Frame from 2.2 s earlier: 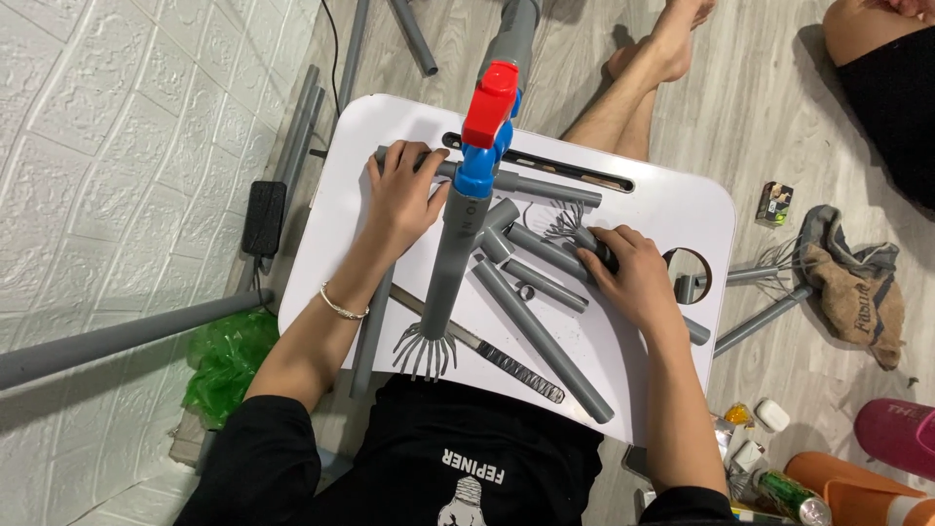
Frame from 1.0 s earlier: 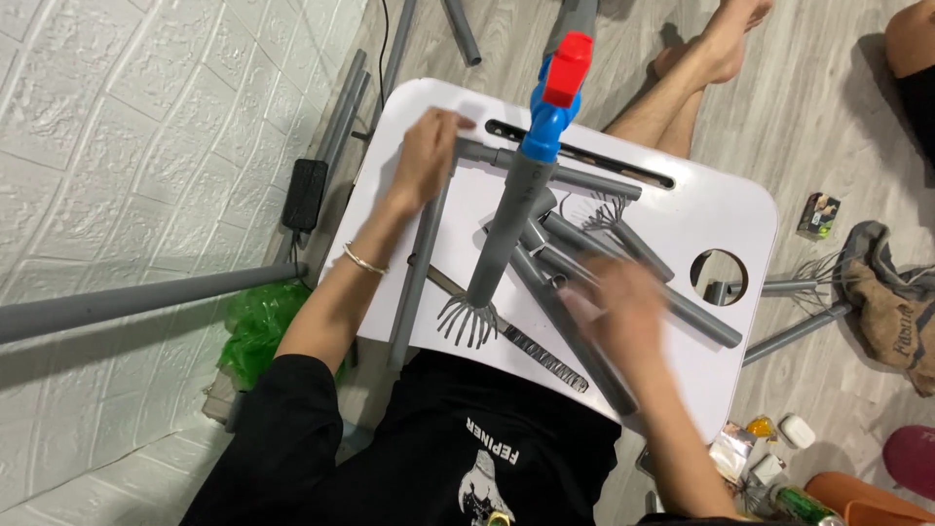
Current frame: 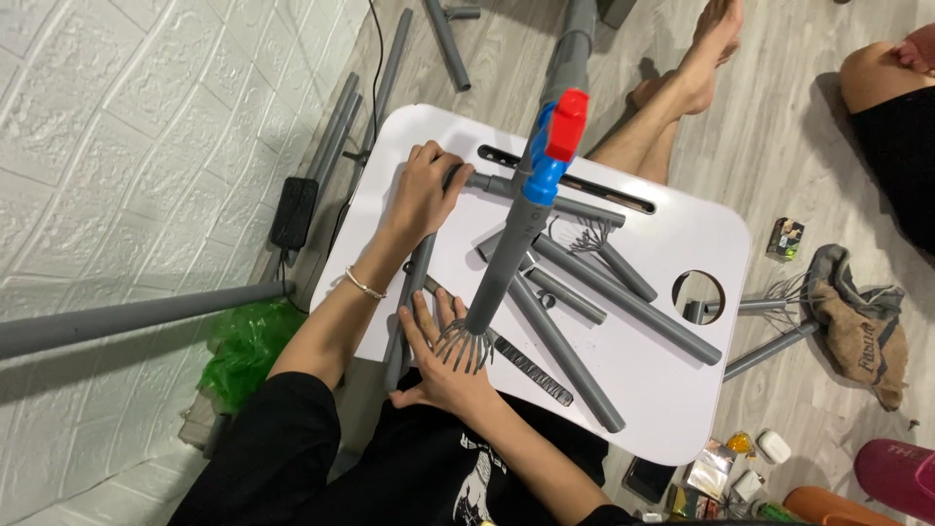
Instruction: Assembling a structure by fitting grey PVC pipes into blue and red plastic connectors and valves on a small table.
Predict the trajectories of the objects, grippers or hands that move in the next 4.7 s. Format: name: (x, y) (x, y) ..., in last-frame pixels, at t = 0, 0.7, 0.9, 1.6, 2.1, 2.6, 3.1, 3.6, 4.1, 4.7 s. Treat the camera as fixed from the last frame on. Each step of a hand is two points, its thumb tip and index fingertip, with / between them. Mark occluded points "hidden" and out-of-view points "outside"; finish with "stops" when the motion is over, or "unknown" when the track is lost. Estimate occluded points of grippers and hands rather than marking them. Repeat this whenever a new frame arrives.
grey PVC pipe assembly with blue tap and red handle: (546, 169) (539, 153) (541, 152) (597, 109) (653, 116) (637, 124) (666, 129) (689, 124) (663, 128) (602, 117)
left hand: (469, 169)/(459, 170) (480, 163)/(464, 150) (507, 157)/(485, 130) (514, 155)/(487, 136) (509, 159)/(497, 137) (532, 160)/(524, 136) (530, 159)/(525, 141) (535, 160)/(527, 147) stops
right hand: (395, 396)/(401, 305) (556, 322)/(596, 265) (544, 255)/(634, 119) (584, 207)/(637, 74) (669, 224)/(687, 124) (675, 232)/(679, 143) (706, 232)/(726, 138) (741, 216)/(776, 141) (737, 252)/(752, 168) (638, 251)/(634, 150)

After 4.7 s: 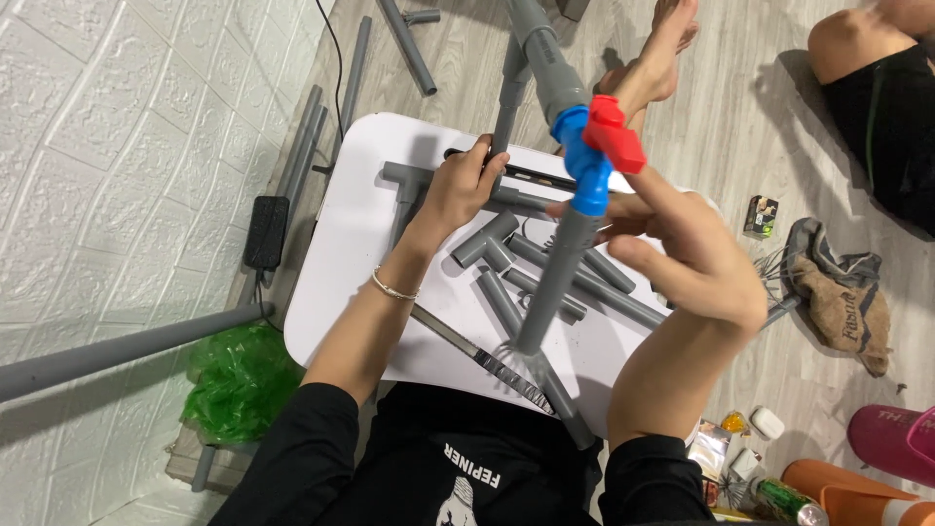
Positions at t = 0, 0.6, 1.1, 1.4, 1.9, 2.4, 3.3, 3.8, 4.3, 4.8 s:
grey PVC pipe assembly with blue tap and red handle: (567, 114) (556, 106) (576, 99) (584, 99) (603, 104) (593, 112) (537, 101) (567, 97) (570, 102) (562, 98)
left hand: (503, 159)/(495, 150) (515, 159)/(499, 156) (519, 175)/(497, 162) (524, 171)/(500, 155) (514, 174)/(504, 160) (508, 170)/(491, 170) (502, 175)/(496, 164) (508, 179)/(497, 174) (524, 176)/(494, 179) (518, 170)/(489, 177)
right hand: (609, 255)/(597, 151) (570, 132)/(576, 119) (498, 68)/(525, 101) (499, 71)/(524, 101) (512, 80)/(522, 106) (499, 84)/(513, 108) (502, 78)/(505, 110) (500, 85)/(509, 107) (524, 113)/(538, 100) (568, 337)/(499, 266)

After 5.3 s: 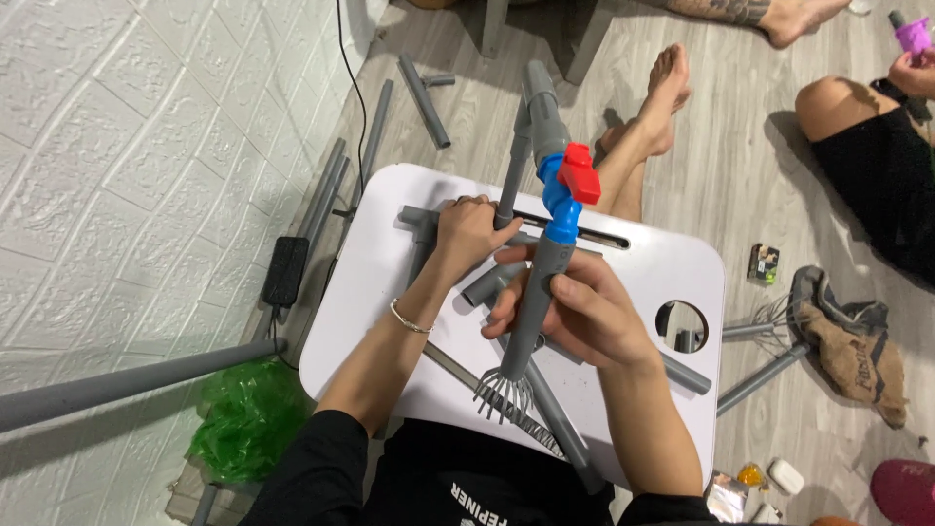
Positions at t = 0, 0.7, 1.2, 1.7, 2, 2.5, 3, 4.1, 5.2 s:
right hand: (563, 288)/(502, 259) (607, 262)/(537, 250) (552, 294)/(517, 233) (541, 320)/(627, 224) (525, 330)/(570, 217) (530, 347)/(566, 210) (533, 353)/(567, 210) (553, 293)/(582, 205) (557, 292)/(568, 215)

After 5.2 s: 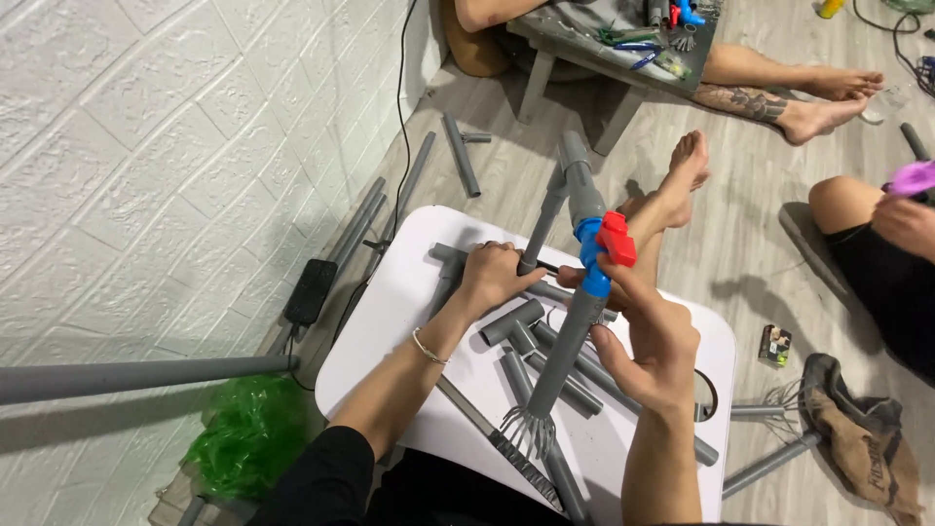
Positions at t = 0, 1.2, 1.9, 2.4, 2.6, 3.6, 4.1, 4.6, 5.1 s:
grey PVC pipe assembly with blue tap and red handle: (587, 213) (584, 215) (594, 212) (642, 223) (661, 219) (586, 241) (525, 303) stops
left hand: (544, 272)/(515, 270) (543, 275)/(512, 270) (540, 274)/(510, 272) (537, 272)/(503, 277) (536, 270)/(504, 273) (539, 273)/(511, 273) (521, 271)/(517, 267) stops
right hand: (583, 328)/(600, 260) (607, 323)/(619, 257) (606, 306)/(628, 300) (700, 325)/(714, 321) (741, 309)/(754, 311) (570, 338)/(602, 364) (485, 415)/(529, 427) (560, 396)/(576, 335) (489, 434)/(498, 368)

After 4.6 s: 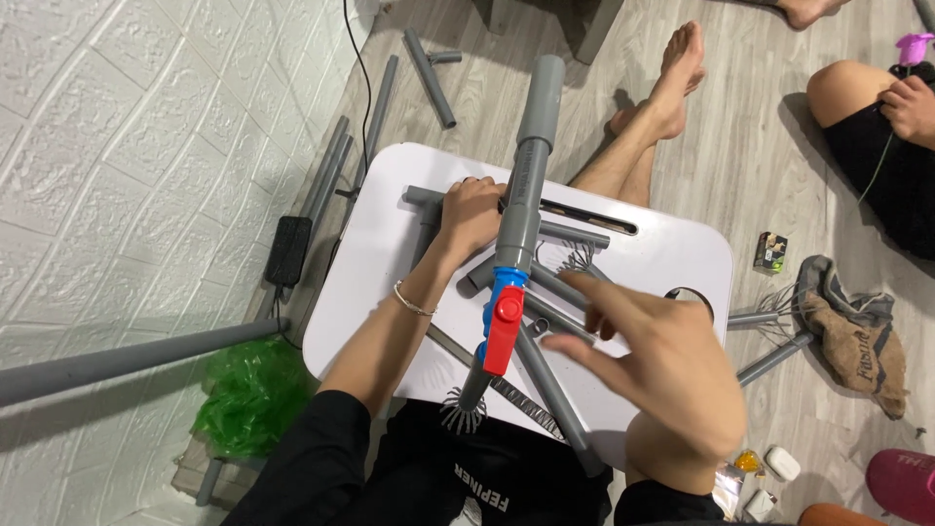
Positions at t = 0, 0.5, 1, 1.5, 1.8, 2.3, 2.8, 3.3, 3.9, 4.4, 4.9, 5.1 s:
grey PVC pipe assembly with blue tap and red handle: (514, 245) (509, 249) (552, 248) (529, 246) (530, 245) (531, 249) (546, 251) (569, 246) (626, 225) (658, 176) (664, 153) (664, 155)
left hand: (506, 206)/(505, 202) (505, 208)/(504, 201) (526, 212)/(503, 210) (522, 213)/(503, 208) (520, 213)/(507, 203) (520, 191)/(522, 169) (529, 198)/(521, 185) (530, 201)/(520, 202) (531, 200)/(517, 209) stops
right hand: (548, 346)/(563, 278) (469, 397)/(474, 325) (563, 381)/(549, 324) (516, 387)/(510, 316) (512, 386)/(506, 316) (519, 397)/(511, 323) (538, 393)/(531, 326) (598, 391)/(599, 278) (723, 343)/(729, 275) (792, 242)/(809, 200) (793, 199)/(804, 167) (780, 204)/(803, 173)

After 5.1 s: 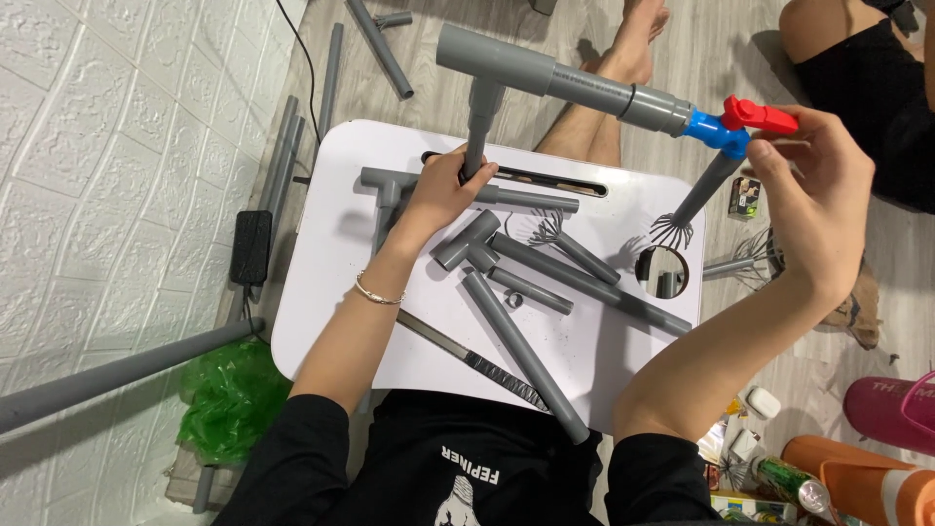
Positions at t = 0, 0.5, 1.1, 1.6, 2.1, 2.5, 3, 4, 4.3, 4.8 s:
grey PVC pipe assembly with blue tap and red handle: (625, 102) (626, 92) (629, 83) (611, 78) (609, 79) (603, 81) (626, 88) (601, 144) (601, 142) (597, 130)
left hand: (492, 166)/(481, 179) (492, 165)/(480, 180) (493, 166)/(480, 180) (492, 163)/(482, 180) (493, 157)/(481, 180) (494, 160)/(482, 181) (495, 162)/(483, 177) (493, 171)/(484, 176) (490, 187)/(468, 122) (512, 161)/(526, 84)
right hand: (748, 146)/(772, 109) (726, 112)/(723, 79) (761, 90)/(820, 43) (568, 108)/(569, 62) (556, 97)/(575, 51) (539, 90)/(561, 38) (596, 108)/(605, 96) (595, 155)/(615, 127) (594, 163)/(613, 136) (590, 165)/(599, 161)

